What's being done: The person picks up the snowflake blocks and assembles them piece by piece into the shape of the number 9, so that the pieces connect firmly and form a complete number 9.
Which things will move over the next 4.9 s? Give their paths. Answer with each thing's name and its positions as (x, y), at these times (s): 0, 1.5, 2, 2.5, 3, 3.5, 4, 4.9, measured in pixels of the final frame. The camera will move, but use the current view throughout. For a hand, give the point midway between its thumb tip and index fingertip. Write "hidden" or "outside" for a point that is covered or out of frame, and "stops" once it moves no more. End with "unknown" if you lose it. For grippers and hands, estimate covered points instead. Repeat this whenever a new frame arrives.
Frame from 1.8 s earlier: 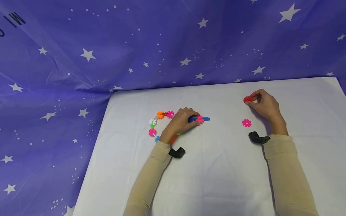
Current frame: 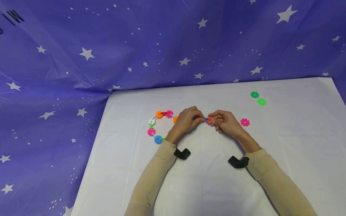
light green snowflake block: (262, 101) (261, 104) (251, 105) (219, 119) (216, 119) (214, 118) (215, 116) (213, 117)
right hand: (209, 118) (262, 104) (253, 103) (222, 117) (217, 119) (214, 119) (222, 115) (244, 124)

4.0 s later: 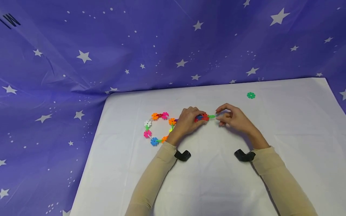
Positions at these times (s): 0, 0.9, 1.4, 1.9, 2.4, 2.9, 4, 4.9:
pink snowflake block: (242, 123) (242, 123) (235, 118) (219, 116) (216, 118) (214, 118) (212, 118) (211, 119)
left hand: (206, 119) (203, 118) (203, 119) (208, 116) (208, 117) (204, 114) (206, 119) (187, 119)
right hand: (218, 115) (241, 124) (235, 118) (221, 115) (218, 116) (215, 117) (213, 117) (212, 118)

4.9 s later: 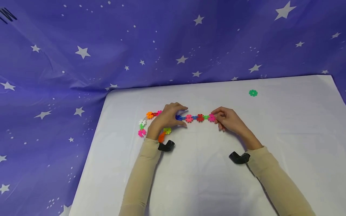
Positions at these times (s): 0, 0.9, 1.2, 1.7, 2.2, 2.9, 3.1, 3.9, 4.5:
left hand: (187, 117) (179, 120) (189, 119) (193, 119) (191, 119) stops
right hand: (213, 116) (197, 118) (195, 117) (196, 118) (199, 119) (193, 120) stops

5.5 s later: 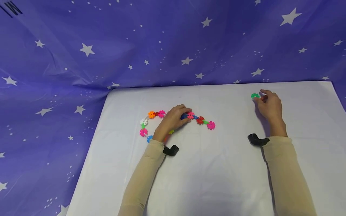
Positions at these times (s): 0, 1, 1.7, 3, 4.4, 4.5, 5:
multicolored snowflake block assembly: (183, 116) (169, 120) (169, 119) (169, 119) (193, 126) (194, 127) (196, 127)
red snowflake block: (201, 121) hidden hidden (199, 121) (208, 159) (208, 161) (208, 162)
light green snowflake block: (205, 122) (206, 123) (205, 123) (205, 124) (207, 166) stops
pink snowflake block: (211, 125) (211, 125) (210, 125) (209, 127) (207, 174) stops
dark green snowflake block: (255, 96) (220, 126) (217, 126) (215, 129) (207, 183) (207, 184) (207, 186)
left hand: (192, 116) (212, 126) (212, 127) (147, 120) (168, 116) (170, 114) (176, 112)
right hand: (259, 94) (219, 128) (217, 130) (209, 127) (209, 146) (206, 146) (198, 130)

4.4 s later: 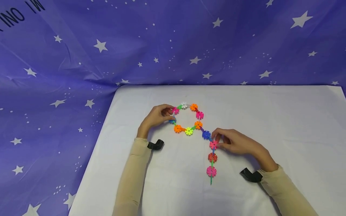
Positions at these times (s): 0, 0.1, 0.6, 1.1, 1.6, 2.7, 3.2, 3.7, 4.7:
multicolored snowflake block assembly: (198, 125) (200, 125) (202, 126) (206, 121) (209, 119) stops
red snowflake block: (212, 157) (212, 159) (213, 160) (213, 160) (213, 160) (211, 155) (208, 153) (206, 152) (204, 150)
light green snowflake block: (212, 164) (212, 165) (212, 167) (212, 167) (212, 167) (210, 161) (205, 159) (203, 158) (200, 155)
pink snowflake block: (211, 172) (211, 172) (211, 174) (211, 174) (211, 174) (208, 168) (202, 164) (199, 163) (196, 160)
dark green snowflake block: (211, 181) (211, 181) (211, 183) (211, 183) (211, 183) (206, 177) (198, 172) (195, 171) (191, 167)
left hand: (174, 113) (176, 112) (183, 110) (184, 106) (192, 132) (209, 135) (207, 133) (209, 134) (208, 131)
right hand: (214, 145) (212, 144) (204, 128) (204, 123) (209, 121) (210, 122) stops

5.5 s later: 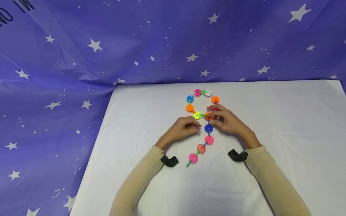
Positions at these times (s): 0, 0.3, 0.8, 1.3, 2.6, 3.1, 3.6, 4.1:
red snowflake block: (201, 148) (201, 148) (205, 149) (206, 149) (210, 149) stops
light green snowflake block: (197, 153) (197, 153) (201, 154) (202, 153) (206, 153) stops
pink snowflake block: (193, 158) (193, 158) (196, 158) (197, 157) (202, 158) stops
dark green snowflake block: (188, 164) (188, 164) (191, 161) (191, 160) (196, 162) stops
left hand: (199, 132) (190, 155) (193, 162) (193, 162) (197, 166) stops
right hand: (208, 120) (214, 109) (216, 112) (213, 111) stops

